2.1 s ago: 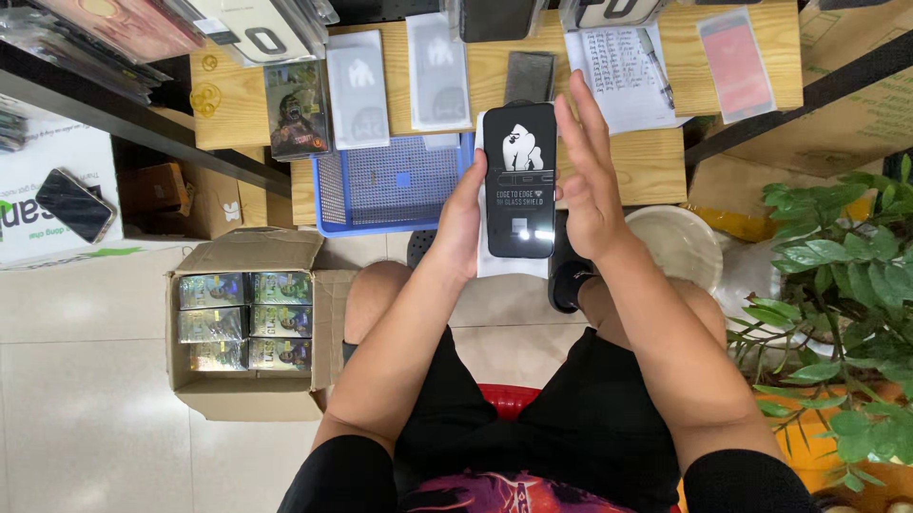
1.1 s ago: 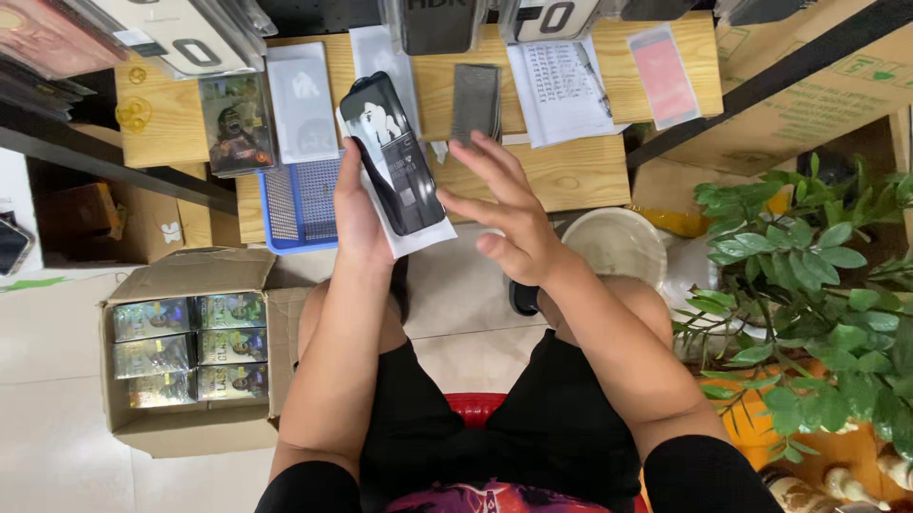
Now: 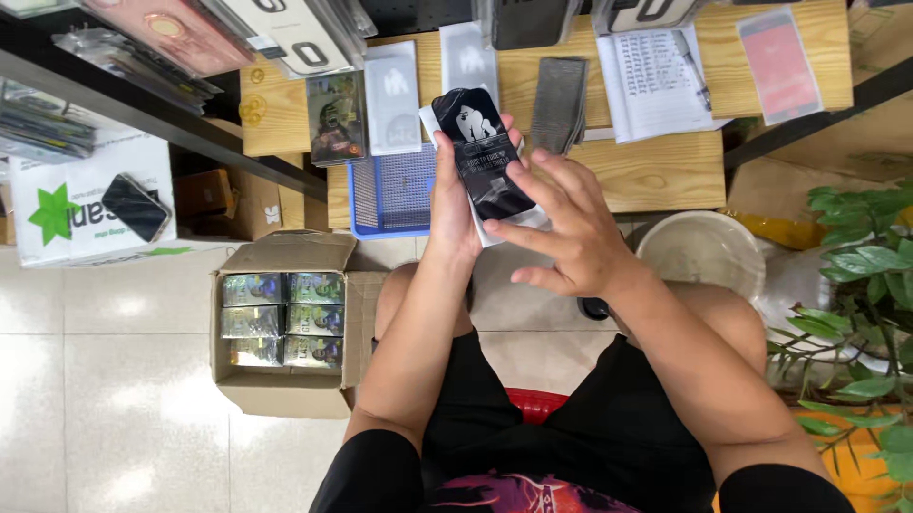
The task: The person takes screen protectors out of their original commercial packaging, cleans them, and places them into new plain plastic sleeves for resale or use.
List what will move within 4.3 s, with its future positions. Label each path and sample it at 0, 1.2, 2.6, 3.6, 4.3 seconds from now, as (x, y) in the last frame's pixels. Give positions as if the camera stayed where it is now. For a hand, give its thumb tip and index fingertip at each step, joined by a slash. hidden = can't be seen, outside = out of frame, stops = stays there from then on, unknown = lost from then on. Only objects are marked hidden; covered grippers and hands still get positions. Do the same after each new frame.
black screen protector with gorilla logo: (482, 154) (496, 162) (512, 144) (581, 192) (572, 178)
white translucent sleeve: (461, 178) (468, 176) (494, 169) (560, 185) (547, 179)
left hand: (447, 135)/(500, 121) (466, 138)/(484, 124) (524, 155)/(494, 115) (587, 255)/(560, 129) (596, 238)/(560, 127)
right hand: (511, 283)/(487, 229) (516, 281)/(497, 232) (558, 281)/(513, 227) (632, 190)/(595, 119) (603, 205)/(590, 115)

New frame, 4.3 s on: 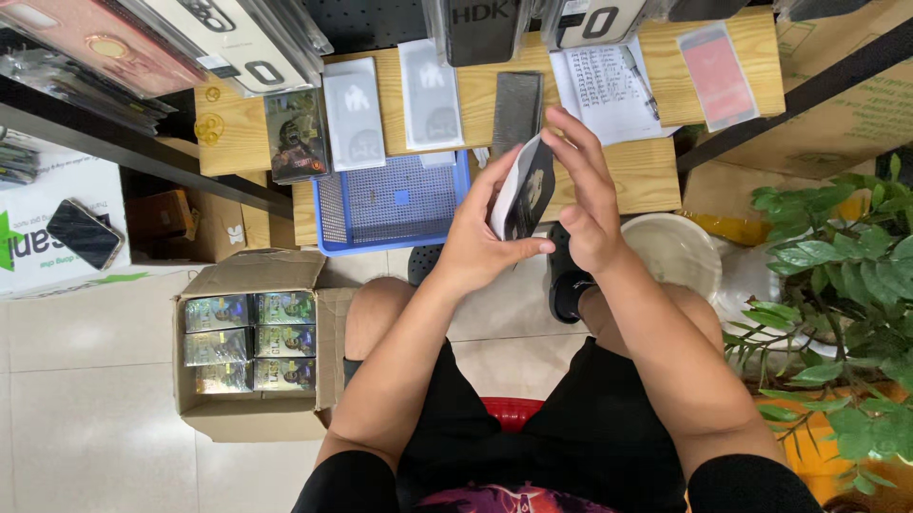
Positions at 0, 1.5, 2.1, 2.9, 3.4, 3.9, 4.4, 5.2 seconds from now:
black screen protector with gorilla logo: (531, 191) (567, 196) (569, 194) (543, 219) (450, 194) (429, 203) (438, 192) (486, 195)
white translucent sleeve: (508, 192) (506, 213) (508, 215) (505, 233) (421, 202) (398, 209) (408, 200) (460, 186)
gray cleaning cloth: (516, 114) (516, 114) (516, 114) (516, 114) (516, 114) (514, 125) (554, 144) (532, 156)
left hand: (558, 248)/(517, 143) (496, 184)/(525, 185) (501, 173)/(530, 171) (509, 181)/(580, 201) (403, 170)/(479, 155) (378, 175)/(465, 162) (399, 166)/(463, 151) (468, 165)/(477, 155)
right hand: (561, 217)/(544, 131) (631, 147)/(555, 125) (632, 138)/(566, 109) (608, 135)/(567, 116) (531, 147)/(549, 128) (511, 141)/(537, 137) (555, 174)/(564, 144) (516, 155)/(540, 152)

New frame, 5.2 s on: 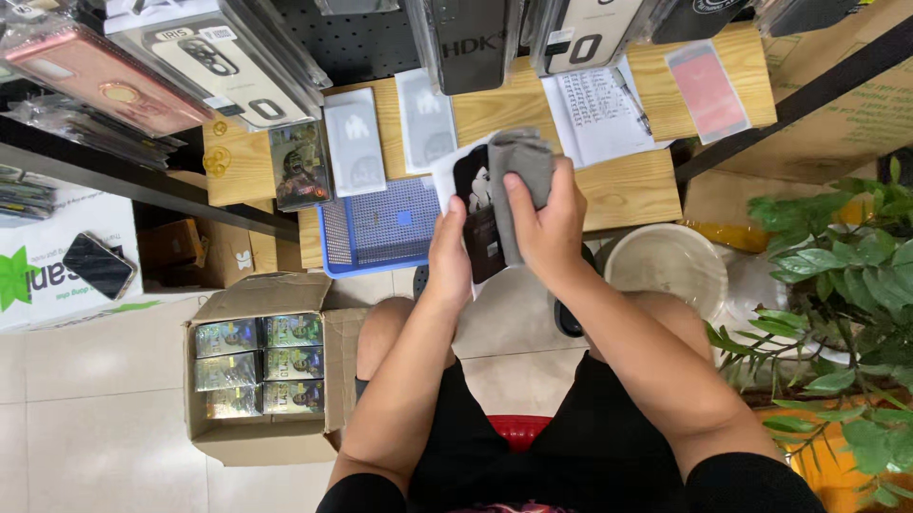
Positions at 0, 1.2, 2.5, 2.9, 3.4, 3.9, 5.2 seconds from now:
black screen protector with gorilla logo: (482, 214) (508, 233) (477, 222) (438, 198) (486, 232) (486, 234) (500, 227)
white translucent sleeve: (456, 207) (482, 218) (444, 205) (401, 192) (461, 223) (460, 221) (477, 204)
gray cleaning cloth: (521, 178) (548, 184) (477, 230) (457, 279) (503, 179) (495, 182) (501, 188)
left hand: (463, 187)/(473, 176) (496, 209)/(508, 188) (438, 193)/(489, 194) (399, 181)/(458, 167) (472, 193)/(490, 185) (476, 186)/(484, 188) (488, 186)/(496, 187)
right hand: (510, 174)/(533, 170) (543, 170)/(560, 159) (487, 223)/(477, 218) (467, 264)/(461, 259) (492, 202)/(480, 190) (498, 200)/(481, 180) (523, 198)/(520, 178)

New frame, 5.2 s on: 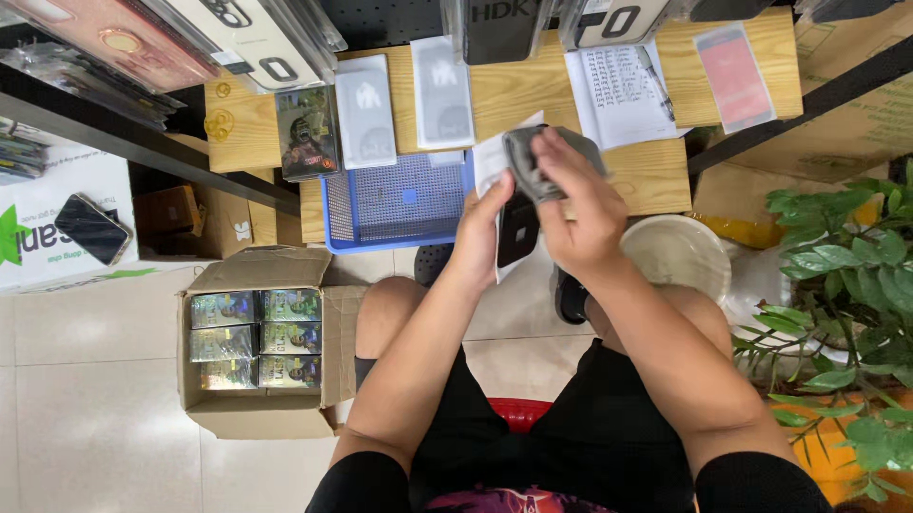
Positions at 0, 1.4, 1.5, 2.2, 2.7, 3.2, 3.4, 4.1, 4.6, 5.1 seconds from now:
black screen protector with gorilla logo: (518, 208) (431, 167) (440, 170) (520, 210) (447, 171) (520, 208) (518, 222) (500, 213) (457, 181) (482, 188)
white translucent sleeve: (495, 182) (385, 158) (394, 160) (492, 195) (399, 161) (497, 196) (499, 194) (461, 200) (413, 166) (440, 179)
gray cleaning cloth: (545, 160) (465, 270) (504, 255) (571, 158) (492, 230) (563, 161) (541, 172) (493, 198) (466, 256) (579, 156)
left hand: (509, 164)/(516, 166) (390, 148)/(450, 122) (401, 150)/(456, 124) (500, 189)/(517, 170) (412, 153)/(448, 129) (512, 188)/(515, 173) (519, 188)/(522, 182) (468, 191)/(499, 186) (415, 166)/(476, 153) (449, 162)/(500, 144)
right hand: (547, 177)/(545, 156) (494, 276)/(470, 260) (531, 234)/(523, 218) (563, 144)/(598, 133) (491, 217)/(513, 207) (564, 146)/(583, 139) (543, 160)/(558, 159) (506, 192)/(497, 189) (475, 248)/(454, 251) (564, 156)/(602, 123)

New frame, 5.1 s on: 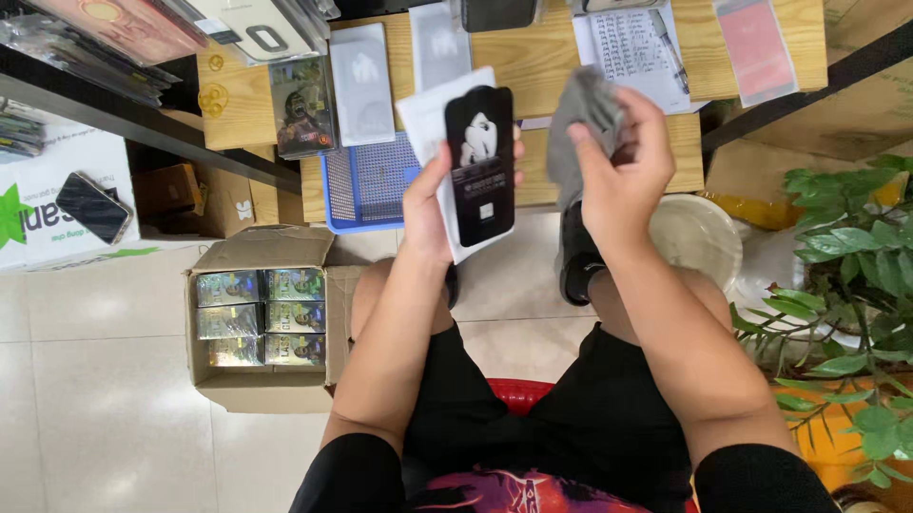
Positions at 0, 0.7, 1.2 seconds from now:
black screen protector with gorilla logo: (481, 165) (496, 176) (433, 139)
white translucent sleeve: (437, 157) (458, 156) (387, 128)
gray cleaning cloth: (583, 131) (514, 142) (464, 213)
left hand: (445, 138)/(500, 119) (465, 145)/(502, 136) (388, 120)/(455, 109)
right hand: (568, 132)/(609, 95) (494, 185)/(478, 163) (451, 245)/(432, 245)

